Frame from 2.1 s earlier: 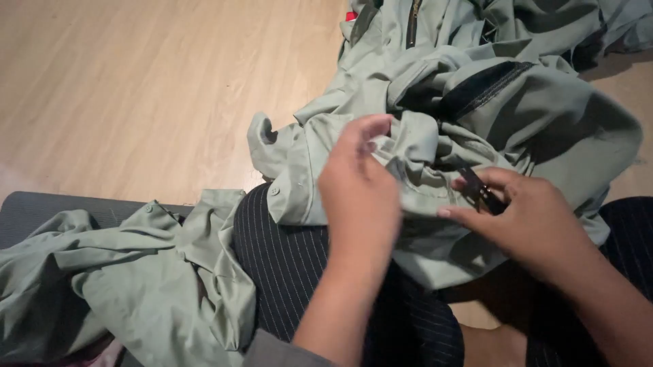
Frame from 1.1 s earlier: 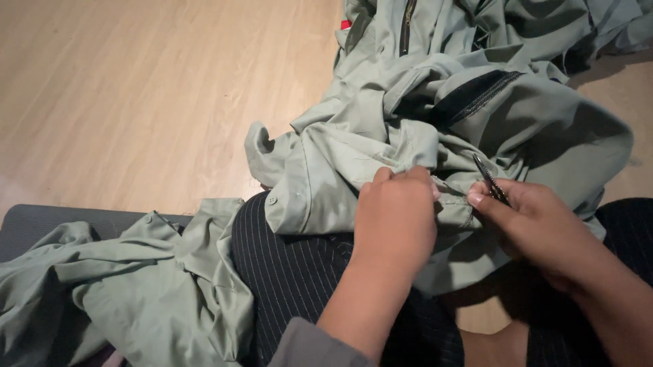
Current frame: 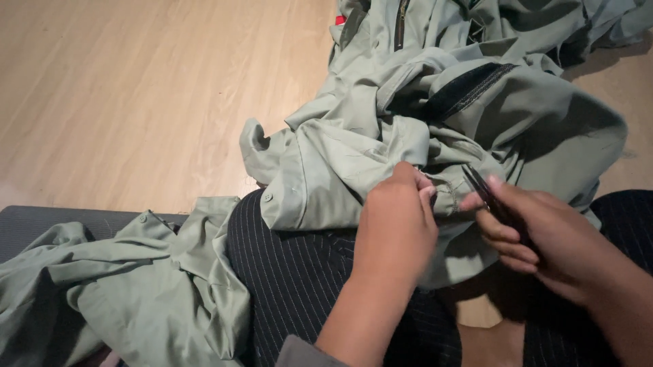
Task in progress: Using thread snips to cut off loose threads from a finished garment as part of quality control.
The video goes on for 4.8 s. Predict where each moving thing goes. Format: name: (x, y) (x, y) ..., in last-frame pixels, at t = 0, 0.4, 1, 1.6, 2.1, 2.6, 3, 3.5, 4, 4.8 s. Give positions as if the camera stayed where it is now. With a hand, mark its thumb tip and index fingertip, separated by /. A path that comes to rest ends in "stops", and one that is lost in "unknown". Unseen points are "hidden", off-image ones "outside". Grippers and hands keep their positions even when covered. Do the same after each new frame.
black thread snips: (490, 200) (474, 208) (457, 209) (455, 202) (519, 179) (546, 202) (523, 173) (587, 135) (623, 85) (509, 152)
sage green button-up shirt: (439, 160) (440, 158) (440, 157) (439, 157) (441, 162) (440, 161) (446, 151) (452, 157) (442, 157) (464, 153)
left hand: (424, 190)/(425, 195) (414, 174)/(418, 179) (410, 177)/(415, 177) (417, 179)/(420, 182) (372, 153)/(379, 168) (422, 191)/(421, 180) (376, 62)/(407, 82) (403, 123)/(440, 126) (493, 183)/(413, 169) (428, 128)/(444, 75)
right hand: (489, 178)/(459, 209) (469, 188)/(464, 219) (453, 190)/(451, 220) (450, 183)/(449, 209) (518, 160)/(513, 194) (545, 163)/(524, 190) (481, 176)/(478, 181) (529, 136)/(533, 178) (583, 80)/(579, 95) (452, 142)/(540, 121)

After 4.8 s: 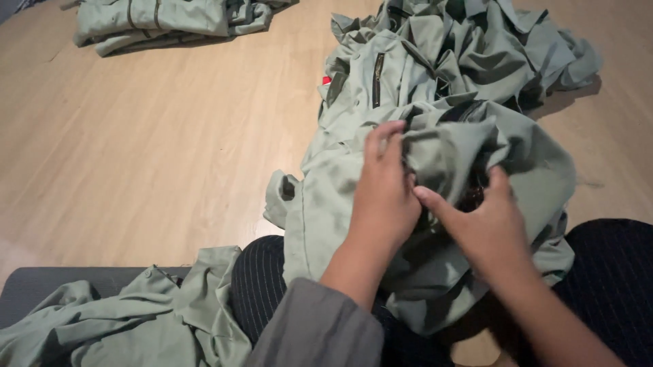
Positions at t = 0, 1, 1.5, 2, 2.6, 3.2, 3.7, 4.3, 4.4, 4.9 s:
black thread snips: (472, 196) (550, 166) (537, 163) (558, 168) (592, 155) (497, 177) (461, 209) (503, 187) (452, 199) (524, 153)
sage green button-up shirt: (434, 199) (410, 199) (412, 197) (426, 206) (422, 210) (425, 208) (423, 206) (416, 206) stops
left hand: (400, 180)/(408, 136) (492, 190)/(475, 187) (477, 190)/(473, 195) (345, 159)/(350, 170) (368, 208)/(376, 177) (363, 176)/(372, 188) (361, 180)/(369, 190) (341, 167)/(345, 197) (341, 168)/(345, 198) (331, 169)/(340, 196)
right hand: (421, 191)/(497, 167) (525, 159)/(531, 160) (511, 159)/(522, 165) (529, 166)/(521, 137) (554, 154)/(550, 128) (458, 184)/(462, 187) (429, 261)/(439, 237) (458, 221)/(457, 210) (431, 241)/(432, 226) (489, 170)/(483, 192)

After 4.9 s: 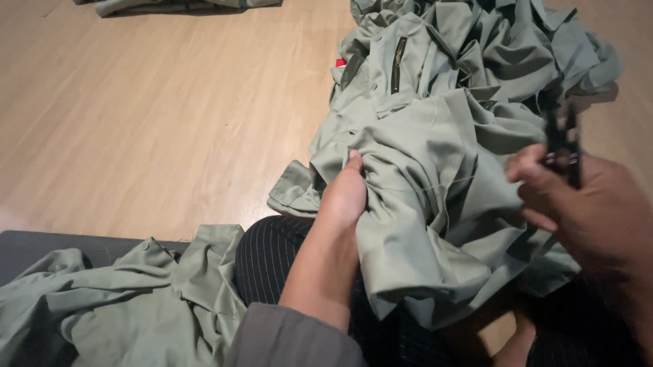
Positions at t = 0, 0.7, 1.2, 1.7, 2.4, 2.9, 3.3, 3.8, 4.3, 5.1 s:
black thread snips: (563, 148) (557, 145) (559, 142) (587, 123) (606, 148) (502, 198) (444, 210) (517, 184) (581, 155) (539, 223)
sage green button-up shirt: (437, 199) (448, 210) (441, 211) (435, 210) (454, 220) (443, 211) (430, 187) (427, 194) (431, 192) (433, 202)
left hand: (355, 149)/(357, 181) (405, 144)/(414, 153) (401, 126)/(423, 144) (401, 132)/(415, 148) (398, 195)/(370, 177) (355, 178)/(364, 164) (374, 115)/(401, 94) (467, 232)/(482, 203) (332, 146)/(348, 118) (370, 219)/(378, 199)
right hand: (523, 163)/(511, 186) (502, 159)/(489, 170) (488, 155)/(491, 159) (544, 125)/(507, 143) (545, 157)/(544, 162) (478, 217)/(467, 213) (435, 208)/(418, 213) (477, 187)/(473, 185) (543, 144)/(553, 154) (535, 164)/(535, 178)

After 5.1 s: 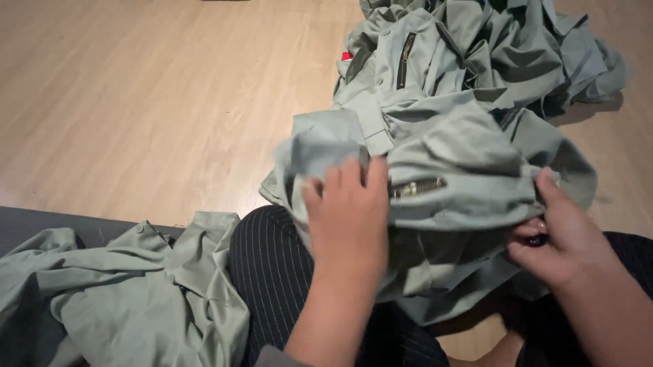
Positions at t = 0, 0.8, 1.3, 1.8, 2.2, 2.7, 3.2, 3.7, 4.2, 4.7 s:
black thread snips: (538, 226) (545, 198) (567, 162) (572, 157) (537, 161) (611, 147) (553, 168) (581, 165) (539, 185) (519, 183)
sage green button-up shirt: (434, 199) (434, 194) (427, 193) (422, 193) (419, 191) (421, 192) (422, 193) (422, 192) (429, 193) (427, 195)
left hand: (370, 211)/(379, 192) (465, 185)/(459, 194) (477, 150)/(480, 181) (445, 146)/(480, 171) (451, 149)/(458, 178) (417, 150)/(452, 154) (454, 152)/(467, 157) (490, 184)/(477, 171) (506, 166)/(502, 166) (495, 166)/(488, 169)
right hand: (538, 167)/(537, 181) (516, 221)/(507, 196) (509, 180)/(515, 147) (521, 162)/(520, 158) (503, 163)/(504, 171) (586, 146)/(555, 148) (517, 175)/(497, 166) (574, 158)/(530, 172) (545, 201)/(532, 188) (532, 194)/(506, 186)

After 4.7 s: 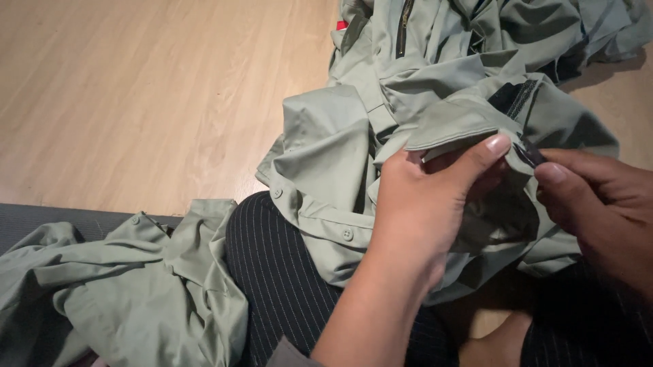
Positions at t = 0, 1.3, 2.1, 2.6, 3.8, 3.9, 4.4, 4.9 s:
black thread snips: (532, 155) (561, 139) (553, 168) (556, 146) (541, 155) (540, 152) (540, 155) (562, 163)
left hand: (506, 137)/(498, 141) (497, 140)/(492, 142) (423, 122)/(443, 123) (506, 140)/(503, 154) (514, 137)/(504, 144) (518, 138)/(508, 147) (517, 142)/(510, 150) (446, 113)/(458, 117)
right hand: (547, 166)/(517, 158) (572, 145)/(530, 163) (500, 195)/(513, 179) (574, 148)/(534, 161) (552, 168)/(530, 182) (555, 164)/(530, 182) (552, 165)/(537, 191) (519, 178)/(515, 165)

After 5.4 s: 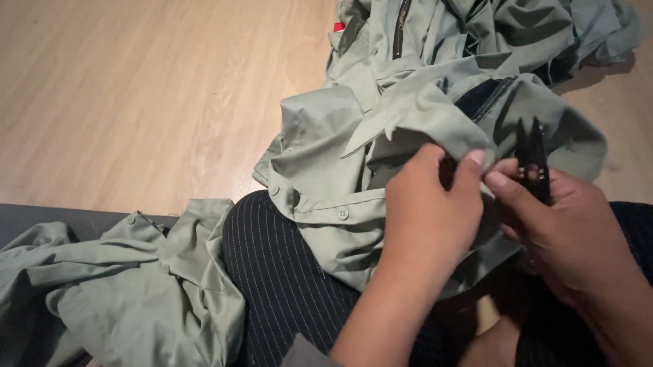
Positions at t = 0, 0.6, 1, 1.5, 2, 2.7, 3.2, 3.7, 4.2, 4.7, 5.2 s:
black thread snips: (533, 165) (565, 149) (605, 133) (605, 154) (546, 176) (542, 167) (539, 167) (597, 159) (584, 167) (573, 174) (563, 180)
sage green button-up shirt: (425, 173) (428, 168) (424, 162) (425, 161) (427, 165) (427, 165) (427, 164) (425, 163) (440, 158) (441, 154) (440, 151)
left hand: (478, 151)/(456, 187) (431, 120)/(456, 124) (503, 175)/(508, 169) (495, 157)/(513, 165) (508, 156)/(519, 161) (507, 161)/(519, 158) (504, 161)/(514, 158) (499, 160)/(508, 159) (479, 210)/(489, 191) (538, 178)/(540, 187) (524, 160)/(530, 162)
right hand: (492, 176)/(490, 181) (512, 167)/(508, 160) (556, 137)/(560, 166) (639, 137)/(566, 153) (546, 188)/(544, 178) (553, 182)/(537, 176) (545, 182)/(534, 178) (572, 173)/(554, 163) (586, 126)/(602, 149) (644, 155)/(599, 141) (562, 198)/(553, 187)

